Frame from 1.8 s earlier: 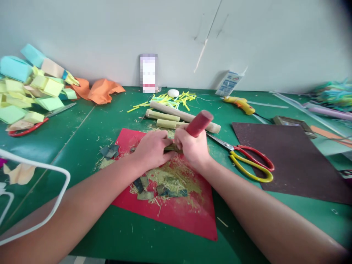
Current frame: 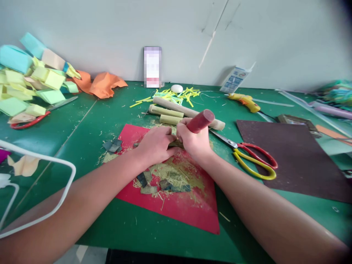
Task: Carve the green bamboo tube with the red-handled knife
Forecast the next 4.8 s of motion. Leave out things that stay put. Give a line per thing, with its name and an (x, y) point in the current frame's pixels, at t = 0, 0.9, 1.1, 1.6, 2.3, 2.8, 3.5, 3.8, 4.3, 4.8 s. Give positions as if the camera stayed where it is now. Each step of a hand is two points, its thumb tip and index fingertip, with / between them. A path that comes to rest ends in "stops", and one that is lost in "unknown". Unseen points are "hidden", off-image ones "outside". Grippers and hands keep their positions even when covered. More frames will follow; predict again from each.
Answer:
red-handled carving knife: (194, 126) (196, 124) (196, 124) (197, 124) (195, 123) (200, 122) (203, 121) (199, 122) stops
right hand: (180, 130)/(186, 133) (181, 127)/(187, 133) (180, 128)/(187, 133) (182, 130)/(189, 136) (180, 126)/(187, 131) (184, 123)/(185, 130) (186, 124)/(188, 132) (183, 124)/(185, 131) (182, 128)/(188, 135) (183, 125)/(186, 132)

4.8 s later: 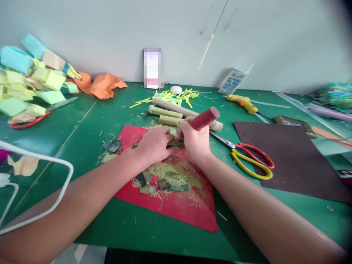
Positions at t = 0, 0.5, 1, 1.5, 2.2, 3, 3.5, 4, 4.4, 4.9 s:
red-handled carving knife: (197, 124) (196, 121) (199, 123) (206, 123) (219, 127) (165, 138) (160, 139) (155, 140) (152, 141) (157, 145)
short dark green bamboo tube: (174, 143) (174, 143) (174, 144) (174, 144) (178, 144) (179, 140) (176, 148) (177, 151) (177, 151) (180, 148)
left hand: (177, 147)/(171, 143) (176, 148)/(172, 144) (176, 148)/(171, 144) (176, 147)/(172, 142) (176, 145)/(168, 147) (173, 144)/(173, 129) unknown
right hand: (181, 126)/(184, 132) (181, 128)/(187, 136) (182, 126)/(183, 133) (187, 125)/(190, 134) (199, 119)/(196, 132) (172, 140)/(173, 129) (181, 152)/(184, 148) (179, 158)/(186, 151) (177, 157)/(179, 149) (180, 155)/(182, 147)

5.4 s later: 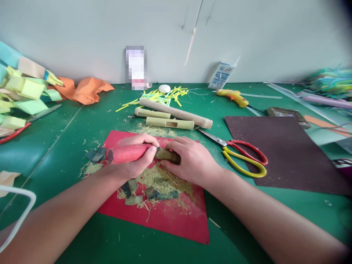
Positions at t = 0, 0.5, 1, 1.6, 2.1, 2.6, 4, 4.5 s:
red-handled carving knife: (135, 152) (135, 152) (134, 152) (131, 148) (132, 142) (137, 140) (138, 148) (143, 157)
left hand: (154, 146)/(157, 147) (154, 147)/(157, 147) (154, 146)/(157, 148) (150, 143)/(154, 148) (150, 140)/(153, 147) (156, 144)/(157, 146) (159, 154)/(163, 149) (160, 161)/(166, 160)
right hand: (164, 161)/(170, 156) (163, 162)/(168, 156) (163, 163)/(167, 155) (165, 163)/(166, 154) (165, 163)/(162, 153) (168, 162)/(164, 154) (170, 162)/(167, 153) (170, 162)/(168, 155)

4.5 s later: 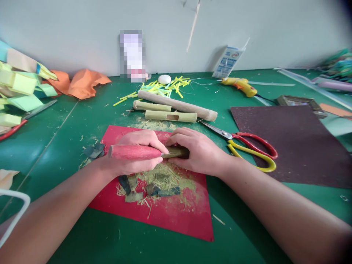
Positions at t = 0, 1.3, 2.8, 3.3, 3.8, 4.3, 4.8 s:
red-handled carving knife: (141, 153) (134, 135) (140, 137) (144, 133) (140, 128) (137, 131) (140, 137)
short dark green bamboo tube: (170, 152) (164, 146) stops
left hand: (160, 156)/(167, 155) (155, 134)/(154, 136) (159, 136)/(158, 144) (163, 136)/(156, 144) (158, 123)/(157, 132) (156, 130)/(152, 132) (159, 134)/(157, 136)
right hand: (171, 158)/(169, 150) (166, 150)/(169, 147) (163, 153)/(164, 146) stops

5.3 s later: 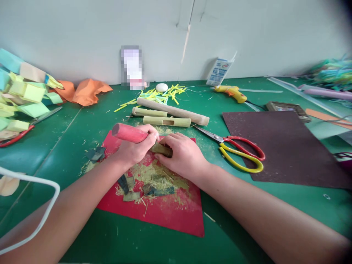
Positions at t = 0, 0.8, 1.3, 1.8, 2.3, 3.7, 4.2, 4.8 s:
red-handled carving knife: (137, 136) (142, 143) (138, 139) (136, 137) (140, 139) (141, 140) (138, 136) (143, 138)
left hand: (157, 134)/(158, 141) (158, 140)/(154, 148) (156, 138)/(151, 148) (154, 135)/(150, 145) stops

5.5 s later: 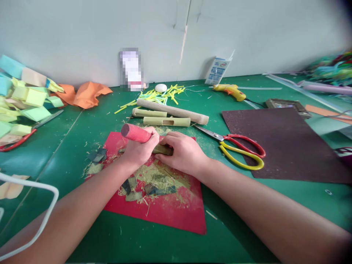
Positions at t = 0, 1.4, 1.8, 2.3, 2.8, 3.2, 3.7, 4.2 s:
red-handled carving knife: (142, 136) (134, 145) (135, 137) (137, 138) (142, 140) (139, 139) (138, 136) (134, 133)

